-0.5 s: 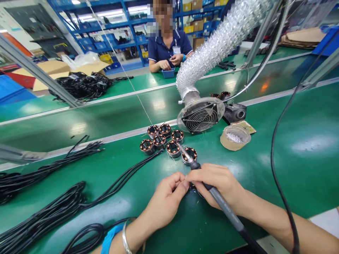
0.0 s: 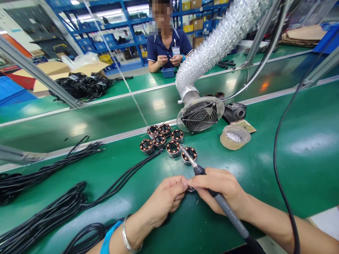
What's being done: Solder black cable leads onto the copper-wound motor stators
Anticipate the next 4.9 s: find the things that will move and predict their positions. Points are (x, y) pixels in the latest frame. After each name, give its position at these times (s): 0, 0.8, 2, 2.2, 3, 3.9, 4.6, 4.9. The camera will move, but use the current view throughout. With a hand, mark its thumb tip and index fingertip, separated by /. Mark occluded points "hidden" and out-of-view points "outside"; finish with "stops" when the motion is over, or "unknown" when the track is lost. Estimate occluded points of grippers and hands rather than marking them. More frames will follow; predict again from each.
grey soldering iron: (218, 198) (228, 192) (263, 216) (264, 224) (263, 233) (274, 219) (229, 204) (225, 212)
thin solder wire: (142, 114) (141, 112) (145, 113) (145, 113) (145, 113) (145, 113) (152, 113) (144, 113)
left hand: (192, 179)/(184, 190) (191, 178)/(185, 190) (191, 179)/(187, 192) (191, 179)/(187, 192) (191, 179)/(187, 192) (191, 179)/(187, 192) (194, 185)/(190, 198) (197, 184)/(188, 197)
right hand: (201, 183)/(190, 184) (208, 178)/(199, 173) (232, 205)/(218, 198) (235, 210)/(220, 202) (232, 215)/(218, 208) (238, 197)/(235, 183) (207, 188)/(199, 191) (207, 191)/(194, 194)

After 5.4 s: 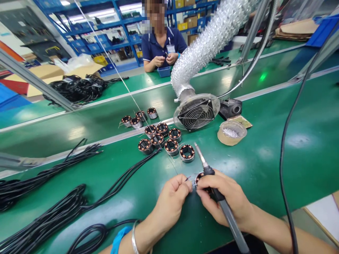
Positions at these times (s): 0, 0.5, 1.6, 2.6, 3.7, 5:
grey soldering iron: (223, 202) (235, 204) (265, 229) (269, 238) (258, 183) (220, 184)
black power cable: (104, 230) (104, 230) (106, 230) (106, 229) (104, 231) (109, 224)
left hand: (195, 180)/(187, 192) (194, 179)/(188, 193) (194, 180)/(191, 193) (194, 180)/(191, 194) (194, 179)/(190, 194) (197, 182)/(201, 191)
right hand: (206, 190)/(200, 188) (216, 185)/(207, 179) (236, 209)/(219, 204) (238, 215)/(221, 209) (234, 166)/(228, 158) (206, 180)/(198, 173)

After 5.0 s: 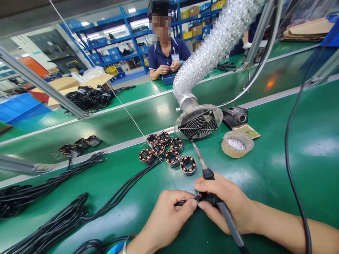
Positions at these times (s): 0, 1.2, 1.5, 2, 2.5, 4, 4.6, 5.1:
grey soldering iron: (222, 207) (201, 179) (213, 194) (211, 194) (213, 192) (214, 191) (217, 195) (211, 192)
copper-wound motor stator: (206, 198) (225, 249) stops
copper-wound motor stator: (188, 165) (189, 167) (200, 190) (199, 189) (200, 187) (202, 188) (201, 195) (194, 187)
black power cable: (103, 244) (92, 252) stops
black power cable: (107, 208) (107, 208) (107, 208) (107, 208) (107, 208) (87, 222) (88, 230) (87, 225)
thin solder wire: (136, 125) (160, 121) (152, 121) (144, 124) (144, 123) (148, 126) (168, 115) (142, 109)
left hand: (197, 200)/(203, 211) (181, 179)/(182, 165) (178, 177)/(177, 180) (189, 176)/(184, 189) (195, 192)/(189, 199) (146, 173)/(148, 170) (181, 189)/(179, 198) (182, 186)/(185, 198)
right hand: (207, 200)/(198, 192) (193, 175)/(187, 169) (202, 197)/(196, 187) (200, 201)/(196, 186) (199, 198)/(196, 183) (202, 194)/(196, 181) (198, 190)/(195, 185) (189, 189)/(186, 186)

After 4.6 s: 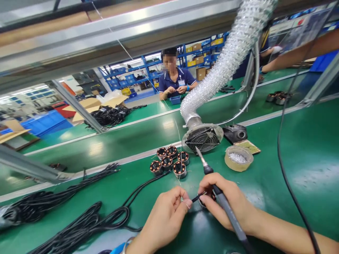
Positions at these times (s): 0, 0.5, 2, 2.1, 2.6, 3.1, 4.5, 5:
grey soldering iron: (220, 198) (215, 195) (214, 192) (213, 193) (215, 195) (233, 199) (237, 185) (235, 185)
copper-wound motor stator: (207, 198) (201, 192) (203, 194) (202, 195) (202, 195) (201, 192) (199, 190) (199, 190)
black power cable: (121, 217) (119, 212) (124, 207) (125, 207) (126, 204) (125, 204) (130, 202) (130, 201)
thin solder wire: (178, 131) (158, 126) (158, 133) (158, 133) (157, 134) (153, 137) (160, 138) (160, 139)
left hand: (189, 195)/(187, 204) (191, 191)/(193, 205) (194, 191)/(191, 202) (194, 192)/(191, 203) (192, 189)/(189, 201) (190, 184)/(186, 193) (190, 184)/(189, 193) (190, 184)/(189, 193)
right hand: (205, 195)/(202, 188) (196, 193)/(194, 189) (201, 190)/(189, 181) (200, 190)/(189, 182) (196, 188)/(190, 186) (213, 188)/(201, 172) (216, 182)/(211, 180) (214, 182)/(209, 181)

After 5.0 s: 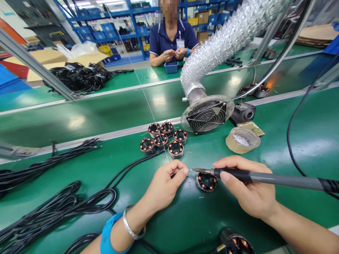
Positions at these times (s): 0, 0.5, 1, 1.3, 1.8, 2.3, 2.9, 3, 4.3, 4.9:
grey soldering iron: (253, 176) (249, 195) (256, 203) (253, 201) (251, 205) (255, 204) (259, 203) (259, 203) (220, 184) (251, 194)
thin solder wire: (151, 113) (152, 113) (152, 113) (153, 113) (153, 113) (153, 114) (153, 113) (153, 113) (143, 110) (149, 110)
left hand: (188, 168)/(186, 177) (189, 168)/(187, 177) (189, 168)/(187, 177) (189, 169)/(187, 177) (189, 168)/(187, 178) (188, 168)/(186, 177) (188, 169)/(186, 177) (188, 169)/(186, 177) (192, 174)/(184, 185) (194, 169)/(185, 181)
right hand: (223, 170)/(216, 168) (220, 183)/(210, 179) (225, 188)/(213, 181) (224, 187)/(213, 182) (220, 188)/(209, 182) (224, 187)/(214, 182) (227, 186)/(215, 177) (227, 186)/(215, 175) (202, 180)/(196, 169) (223, 180)/(212, 164)

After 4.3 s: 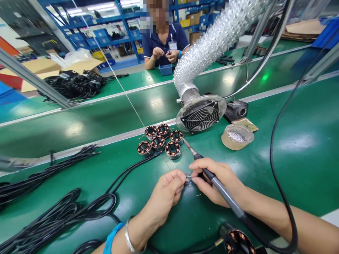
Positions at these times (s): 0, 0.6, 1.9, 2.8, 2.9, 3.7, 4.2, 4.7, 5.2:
grey soldering iron: (216, 181) (243, 188) (260, 219) (219, 198) (217, 199) (227, 203) (220, 186) (266, 210) (260, 218)
copper-wound motor stator: (204, 178) (204, 177) (203, 177) (198, 182) (198, 182) (202, 177) (203, 174) stops
thin solder wire: (138, 114) (143, 114) (144, 116) (144, 114) (145, 113) (144, 115) (142, 112) (143, 112) (145, 115)
right hand: (198, 178)/(192, 168) (217, 177)/(206, 163) (229, 201)/(215, 194) (202, 180)/(191, 181) (200, 181)/(189, 184) (201, 190)/(195, 185) (199, 177)/(193, 170) (233, 197)/(218, 188) (229, 203)/(214, 198)

